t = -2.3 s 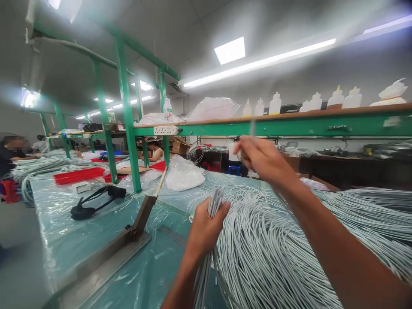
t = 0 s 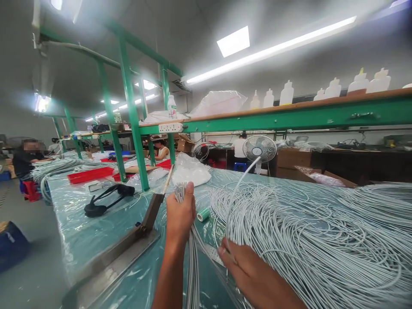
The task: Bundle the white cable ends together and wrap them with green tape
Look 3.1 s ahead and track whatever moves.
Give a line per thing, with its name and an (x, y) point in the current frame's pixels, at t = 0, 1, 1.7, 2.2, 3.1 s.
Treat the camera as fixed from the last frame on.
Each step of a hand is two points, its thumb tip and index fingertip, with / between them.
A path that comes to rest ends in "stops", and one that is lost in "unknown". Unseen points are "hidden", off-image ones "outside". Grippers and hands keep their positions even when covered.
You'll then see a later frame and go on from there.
bundle of white cables: (185, 210) (190, 218) (218, 218) (224, 225) (224, 222)
left hand: (193, 182)/(188, 203) (194, 183)/(190, 203) (235, 199)/(221, 214) (248, 204)/(228, 217) (236, 199)/(229, 214)
right hand: (218, 250)/(215, 255) (225, 291)/(228, 298) (243, 226)/(240, 232) (231, 238)/(232, 259) (228, 243)/(224, 243)

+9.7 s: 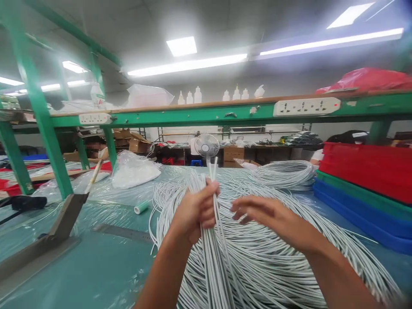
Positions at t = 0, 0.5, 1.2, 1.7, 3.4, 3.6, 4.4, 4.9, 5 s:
bundle of white cables: (205, 219) (249, 228) (242, 232) (210, 218) (208, 233) (202, 232) (189, 225) (204, 225) (201, 224)
white cable: hidden hidden hidden hidden hidden hidden (214, 230) (210, 200) (209, 201)
left hand: (221, 182)/(218, 193) (285, 221)/(271, 225) (261, 206)/(252, 219) (215, 179)/(211, 195) (212, 181)/(203, 201) (205, 182)/(196, 203) (195, 176)/(184, 196) (198, 172)/(213, 179) (192, 170)/(211, 177)
right hand: (243, 217)/(233, 215) (263, 206)/(270, 219) (253, 203)/(255, 209) (199, 239)/(206, 247) unknown

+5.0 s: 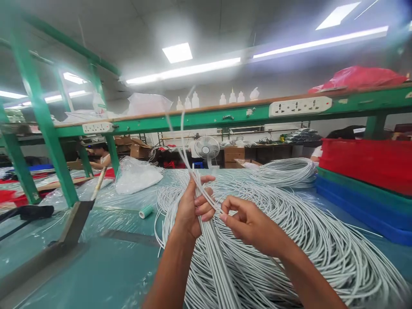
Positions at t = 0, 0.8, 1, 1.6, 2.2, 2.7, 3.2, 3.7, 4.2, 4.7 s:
bundle of white cables: (205, 223) (250, 236) (262, 240) (210, 220) (221, 225) (221, 227) (209, 216) (194, 223) (203, 224) (206, 222)
white cable: (211, 201) (269, 187) (286, 186) (222, 205) hidden hidden hidden hidden hidden hidden
left hand: (193, 173)/(212, 178) (280, 231)/(268, 244) (288, 248)/(276, 260) (215, 177)/(215, 196) (244, 194)/(229, 210) (238, 193)/(228, 208) (215, 179)/(212, 192) (191, 180)/(185, 200) (201, 179)/(201, 201) (207, 174)/(206, 195)
right hand: (220, 215)/(227, 219) (277, 167)/(257, 166) (279, 167)/(259, 173) (221, 216)/(219, 226) (236, 204)/(241, 231) (232, 220)/(234, 226) (211, 233)/(216, 253) (218, 225)/(229, 233) (216, 228)/(225, 234) (246, 188)/(241, 195)

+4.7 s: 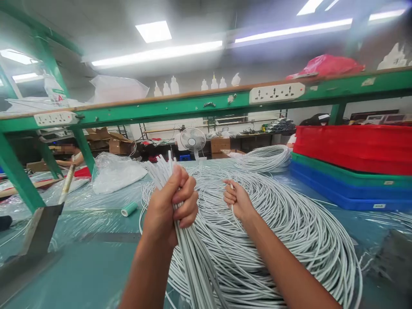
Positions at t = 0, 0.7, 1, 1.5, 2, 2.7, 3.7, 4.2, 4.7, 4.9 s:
bundle of white cables: (180, 215) (185, 212) (189, 212) (212, 215) (205, 214) (189, 213) (191, 208) (192, 216) stops
white cable: (232, 191) (217, 223) (213, 207) (229, 166) (255, 166) (202, 193) hidden hidden hidden hidden
left hand: (181, 164)/(181, 186) (194, 169)/(192, 177) (195, 169)/(191, 181) (238, 202)/(225, 209) (221, 178)/(209, 200) (196, 169)/(198, 191) (197, 167)/(197, 184) (190, 170)/(189, 193) (198, 168)/(193, 196) (198, 168)/(192, 196)
right hand: (228, 177)/(224, 183) (221, 239)/(226, 257) (212, 215)/(217, 229) (247, 154)/(226, 161) (249, 169)/(248, 186) (200, 200)/(208, 221) (200, 221)/(210, 243) (203, 217)/(212, 221) unknown

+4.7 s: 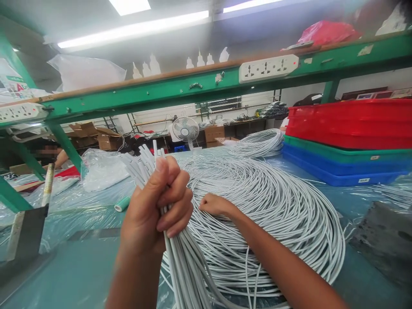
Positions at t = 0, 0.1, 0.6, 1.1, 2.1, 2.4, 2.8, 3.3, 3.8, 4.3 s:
bundle of white cables: (166, 210) (168, 209) (176, 205) (175, 205) (170, 208) (167, 210) (167, 210) (169, 208) (176, 207) (181, 206)
white cable: hidden hidden (218, 161) (205, 192) (242, 154) (216, 172) (196, 201) (182, 203) (188, 191) hidden
left hand: (170, 153)/(167, 187) (170, 153)/(167, 188) (179, 153)/(175, 178) (174, 157)/(183, 166) unknown

